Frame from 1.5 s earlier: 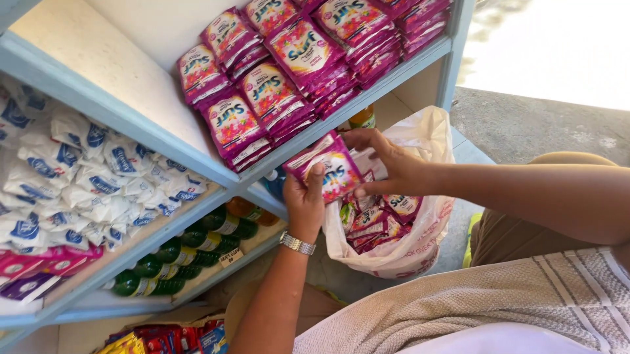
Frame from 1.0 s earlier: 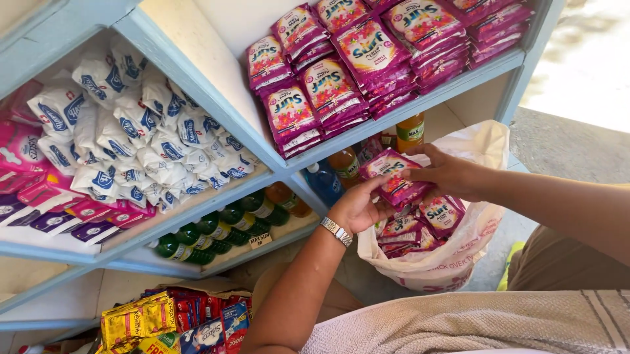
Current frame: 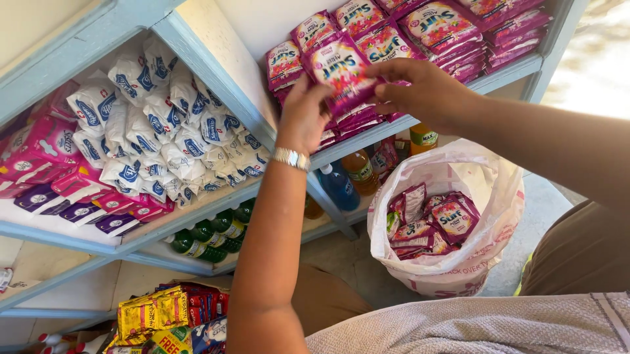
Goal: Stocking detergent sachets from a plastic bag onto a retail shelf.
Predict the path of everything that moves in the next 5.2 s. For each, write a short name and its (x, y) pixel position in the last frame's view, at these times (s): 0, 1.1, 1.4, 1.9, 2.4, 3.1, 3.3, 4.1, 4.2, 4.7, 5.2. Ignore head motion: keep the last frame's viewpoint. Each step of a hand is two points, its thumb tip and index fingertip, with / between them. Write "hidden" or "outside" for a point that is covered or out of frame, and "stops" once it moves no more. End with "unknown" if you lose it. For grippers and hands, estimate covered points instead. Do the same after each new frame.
folded strip of magenta Surf sachets: (341, 71) (314, 87) stops
folded strip of magenta Surf sachets: hidden hidden hidden hidden hidden (405, 195) (403, 192) (389, 190) (388, 188) (386, 187) (392, 185)
left hand: (331, 86)/(330, 71) (369, 170)/(375, 154) (361, 180)/(364, 167) (363, 193)/(368, 179) (367, 203)/(370, 189) (368, 202)/(373, 183) (381, 208)/(378, 188) (377, 180)/(374, 179) (375, 179)/(372, 178) (375, 178)/(372, 177) (390, 187)/(370, 162)
right hand: (378, 87)/(366, 76) (423, 203)/(408, 201) (425, 212)/(415, 209) (435, 219)/(418, 215) (454, 239)/(410, 219) (419, 191)/(401, 188) (417, 185)/(398, 177) (407, 182)/(384, 167) (404, 186)/(383, 168) (399, 178)/(393, 171) (405, 169)/(400, 166)

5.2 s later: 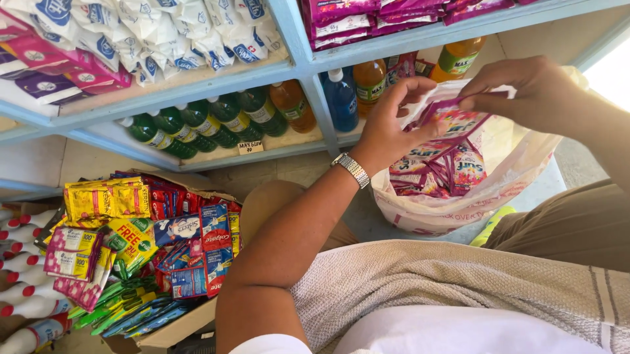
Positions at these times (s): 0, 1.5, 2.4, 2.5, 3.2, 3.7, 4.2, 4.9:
folded strip of magenta Surf sachets: (445, 126) (446, 106) (438, 115) (443, 120) (472, 142) (454, 109) outside outside
left hand: (444, 128)/(430, 87) (408, 85)/(457, 100) (425, 91)/(440, 101) (440, 113)/(449, 112) (457, 141)/(462, 138) (429, 124)/(435, 97) (378, 13)/outside outside
right hand: (471, 110)/(465, 103) (470, 140)/(458, 130) (446, 122)/(444, 93) (449, 115)/(440, 102) (494, 135)/(470, 137) (490, 116)/(460, 98) (440, 3)/outside outside

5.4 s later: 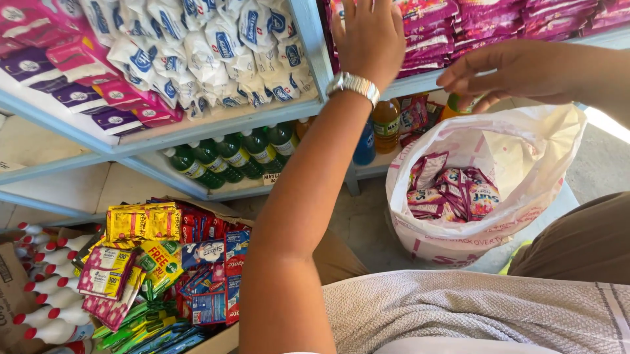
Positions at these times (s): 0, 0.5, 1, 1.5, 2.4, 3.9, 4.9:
folded strip of magenta Surf sachets: (362, 18) (359, 23) (355, 28) stops
left hand: (394, 7)/outside (382, 2)/(376, 28) (454, 116)/(467, 86) (399, 144)/(408, 128) (395, 148)/(405, 133) (437, 159)/(439, 135) (430, 140)/(409, 98)
right hand: (459, 88)/(443, 89) (459, 139)/(447, 136) (464, 158)/(448, 151) (459, 194)/(438, 183) (429, 192)/(427, 195) (481, 104)/(468, 97) (478, 122)/(467, 107)

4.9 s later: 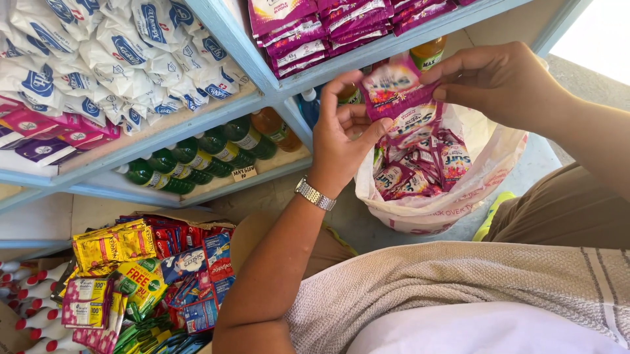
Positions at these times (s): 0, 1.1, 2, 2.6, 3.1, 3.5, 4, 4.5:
folded strip of magenta Surf sachets: (404, 101) (401, 142) (422, 131) (380, 108) (396, 115) (410, 130) (407, 126) (409, 118)
left hand: (389, 125)/(358, 79) (391, 133)/(388, 119) (396, 118)/(424, 126) (369, 100)/(380, 94) (384, 109)/(392, 99) (405, 148)/(409, 129) (394, 159)/(387, 112) (394, 143)/(391, 105)
right hand: (439, 96)/(425, 81) (408, 133)/(404, 126) (438, 77)/(434, 67) (405, 151)/(392, 127) (409, 106)/(395, 95) (422, 115)/(408, 115) (430, 133)/(412, 113) (435, 128)/(416, 112)

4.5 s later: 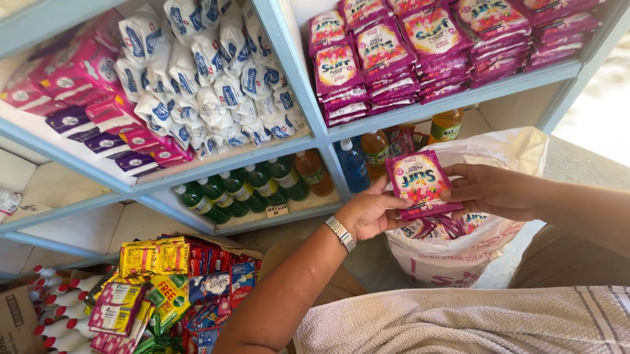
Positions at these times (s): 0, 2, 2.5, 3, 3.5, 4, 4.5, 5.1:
strip of magenta Surf sachets: hidden hidden hidden hidden hidden hidden (403, 203) (417, 190)
left hand: (409, 202)/(408, 172) (368, 128)/(372, 110) (376, 184)/(383, 172) (371, 182)/(378, 170) (376, 188)/(384, 175) (375, 189)/(384, 175) (382, 191)/(389, 165) (402, 173)/(406, 159)

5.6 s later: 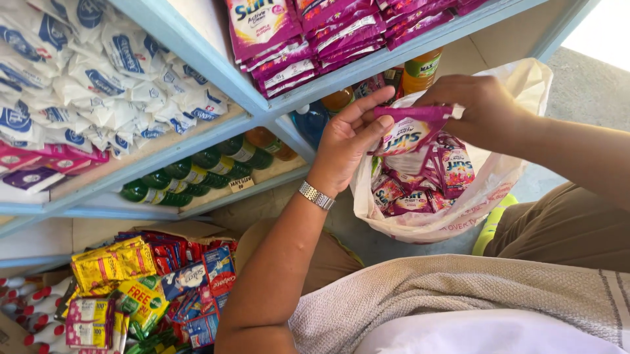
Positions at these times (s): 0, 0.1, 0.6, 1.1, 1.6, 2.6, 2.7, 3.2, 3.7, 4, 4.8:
strip of magenta Surf sachets: (409, 130) (412, 133) (409, 132) (404, 131) (403, 145) (462, 109) (465, 125) (436, 168) (393, 120) (400, 120) (437, 139)
left hand: (386, 121)/(389, 90) (386, 122)/(385, 88) (384, 125)/(382, 103) (387, 120)/(385, 106) (393, 130)/(390, 119) (380, 127)/(412, 175) (391, 130)/(425, 176) (404, 135)/(412, 133) (374, 109)/(368, 81) (390, 115)/(386, 85) (430, 146)/(433, 135)
right hand: (435, 126)/(419, 105) (437, 115)/(421, 99) (436, 112)/(420, 101) (424, 126)/(417, 105) (422, 129)/(417, 120) (482, 77)/(476, 70) (488, 91)/(475, 84) (505, 203)/(488, 190) (437, 153)/(424, 144) (425, 140)/(420, 130) (432, 95)/(429, 82)

